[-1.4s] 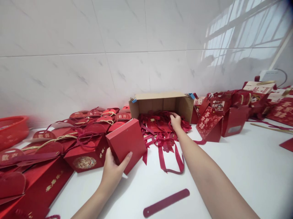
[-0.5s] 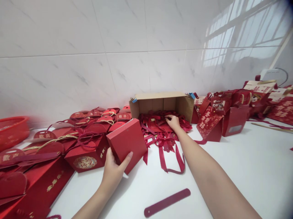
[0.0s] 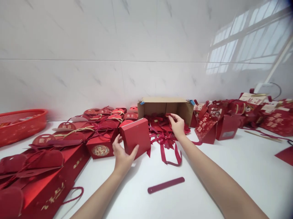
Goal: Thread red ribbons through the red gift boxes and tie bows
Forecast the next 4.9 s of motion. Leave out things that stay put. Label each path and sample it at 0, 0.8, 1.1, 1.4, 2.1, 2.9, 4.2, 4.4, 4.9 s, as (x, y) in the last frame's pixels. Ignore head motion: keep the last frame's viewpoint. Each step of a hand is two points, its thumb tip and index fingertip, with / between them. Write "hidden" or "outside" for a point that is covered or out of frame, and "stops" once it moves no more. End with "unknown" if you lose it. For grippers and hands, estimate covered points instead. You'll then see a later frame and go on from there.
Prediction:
plain red wedge-shaped gift box: (136, 137) (135, 138) (135, 138) (135, 138) (135, 138) (135, 138) (147, 163) (146, 166) (149, 173)
short red handle strap: (169, 116) (150, 167) (148, 169) (149, 170) (148, 172) (151, 168) (154, 168) (153, 166) (151, 165)
left hand: (137, 146)/(122, 135) (146, 162)/(146, 159) (146, 160)/(145, 160) (147, 162)/(148, 162) (148, 166)/(150, 165) (148, 164)/(149, 163) (142, 160)/(141, 154) (141, 157)/(141, 155) (146, 165)/(147, 164)
right hand: (169, 117)/(168, 115) (151, 159)/(151, 155) (152, 164)/(147, 159) (153, 162)/(149, 155) (152, 167)/(153, 166) (151, 169)/(151, 166) (156, 165)/(156, 165) (154, 166)/(154, 166) (157, 167)/(156, 167)

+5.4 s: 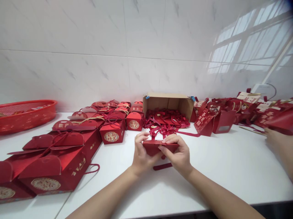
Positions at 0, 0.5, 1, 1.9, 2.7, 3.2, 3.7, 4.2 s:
plain red wedge-shaped gift box: (159, 148) (165, 143) (159, 143) (158, 143) (157, 143) (158, 143) (156, 144) (159, 144)
short red handle strap: (160, 150) (151, 141) (140, 131) (148, 146) (151, 150) (152, 154) (154, 156) (154, 150)
left hand: (161, 150)/(149, 139) (150, 141)/(151, 142) (139, 133)/(140, 131) (153, 145)/(156, 144) (154, 152)/(156, 150) (152, 149)/(155, 154) (155, 152)/(158, 140) (152, 155)/(160, 141)
right hand: (162, 146)/(168, 145) (169, 139)/(175, 137) (163, 149)/(166, 147) (162, 152)/(165, 152) (163, 152)/(165, 151) (162, 151)/(164, 152) (163, 151)/(164, 153) (164, 151)/(167, 152)

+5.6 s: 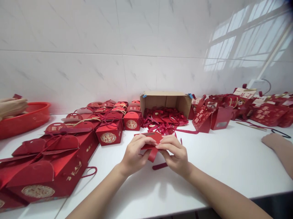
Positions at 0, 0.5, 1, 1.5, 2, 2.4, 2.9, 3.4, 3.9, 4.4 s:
plain red wedge-shaped gift box: (152, 141) (148, 141) (177, 114) (196, 115) (199, 118) stops
short red handle strap: (152, 155) (148, 133) (175, 96) (197, 100) (202, 102) stops
long red satin ribbon: hidden (172, 145) (172, 145) (172, 145) (172, 145) (168, 140) (161, 137) (189, 134) (182, 138) (190, 106)
red gift box with gold emblem and cord loop: (47, 176) (47, 176) (47, 176) (47, 176) (47, 176) (47, 176) (47, 176) (47, 176) (44, 188) (117, 177)
left hand: (150, 149)/(155, 145) (147, 138)/(139, 128) (148, 140)/(137, 126) (148, 143)/(140, 128) (149, 149)/(150, 139) (152, 151)/(158, 137) (154, 146)/(151, 149) (146, 148)/(138, 157) (63, 174)/(43, 166) (116, 188)/(96, 160)
right hand: (162, 149)/(156, 149) (156, 145)/(160, 125) (178, 124)/(186, 118) (190, 126)/(197, 119) (180, 131)/(180, 133) (154, 150)/(151, 151) (166, 131)/(167, 132) (196, 126)/(198, 123) (191, 120)/(189, 124) (197, 84)/(203, 75)

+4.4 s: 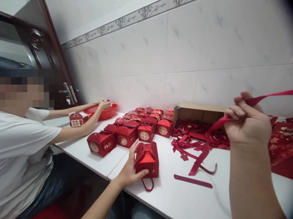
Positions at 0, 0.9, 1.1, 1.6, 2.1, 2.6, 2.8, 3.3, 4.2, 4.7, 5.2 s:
long red satin ribbon: (220, 123) (194, 160) (195, 160) (196, 161) (195, 162) (194, 162) (188, 165) (172, 151) (181, 167) stops
red gift box with gold emblem and cord loop: (147, 160) (156, 162) (155, 162) (157, 160) (159, 161) (159, 162) (159, 161) (159, 161) (164, 166) stops
left hand: (145, 167)/(138, 144) (150, 170)/(152, 161) (150, 173)/(151, 153) (150, 153)/(154, 146) (157, 150)/(160, 147) (157, 149)/(159, 149) (157, 144)/(157, 145) (153, 145)/(152, 143) (152, 150)/(150, 146) (152, 145)/(151, 145) (157, 146)/(154, 149)
right hand: (234, 102)/(240, 95) (176, 148)/(186, 159) (176, 147)/(185, 158) (174, 149)/(184, 157) (177, 145)/(170, 147) (177, 146)/(171, 150) (173, 151)/(166, 142) (176, 126)/(174, 129) (160, 148)/(167, 150) (159, 148)/(161, 154) (159, 148)/(160, 153)

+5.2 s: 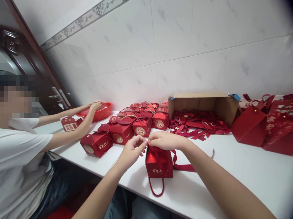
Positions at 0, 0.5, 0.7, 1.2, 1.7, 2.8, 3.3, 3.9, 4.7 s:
long red satin ribbon: (174, 157) (159, 147) (155, 145) (158, 147) (159, 148) (162, 146) (161, 145) (158, 145) (152, 147)
left hand: (149, 141)/(147, 145) (132, 155)/(130, 159) (119, 154)/(119, 154) (151, 148)/(147, 150) (149, 141)/(143, 154) (148, 143)/(143, 153) (144, 168)/(147, 162) (135, 142)/(137, 138) (125, 110)/(129, 116)
right hand: (150, 143)/(153, 148) (171, 146)/(174, 143) (171, 153)/(176, 149) (176, 150)/(174, 148) (182, 148)/(181, 148) (181, 154)/(180, 155) (174, 161)/(172, 162) (186, 145)/(190, 147) (187, 120)/(190, 116)

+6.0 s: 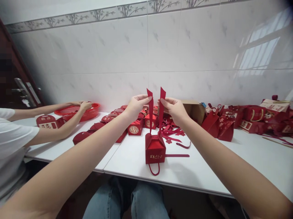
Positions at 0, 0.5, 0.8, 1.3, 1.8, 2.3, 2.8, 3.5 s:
long red satin ribbon: (156, 125) (155, 124) (155, 117) (152, 119) (156, 118) (153, 140) (154, 145) (152, 137)
left hand: (154, 97)/(154, 98) (153, 95)/(154, 96) (156, 101)/(150, 90) (153, 113)/(154, 108) (143, 113)/(145, 104) (132, 137)/(135, 134) (146, 137)/(139, 145) (150, 137)/(154, 139)
right hand: (159, 98)/(158, 101) (159, 97)/(158, 101) (156, 102)/(155, 102) (159, 114)/(155, 116) (173, 112)/(171, 117) (185, 141)/(186, 137) (163, 143)/(172, 148) (160, 136)/(163, 142)

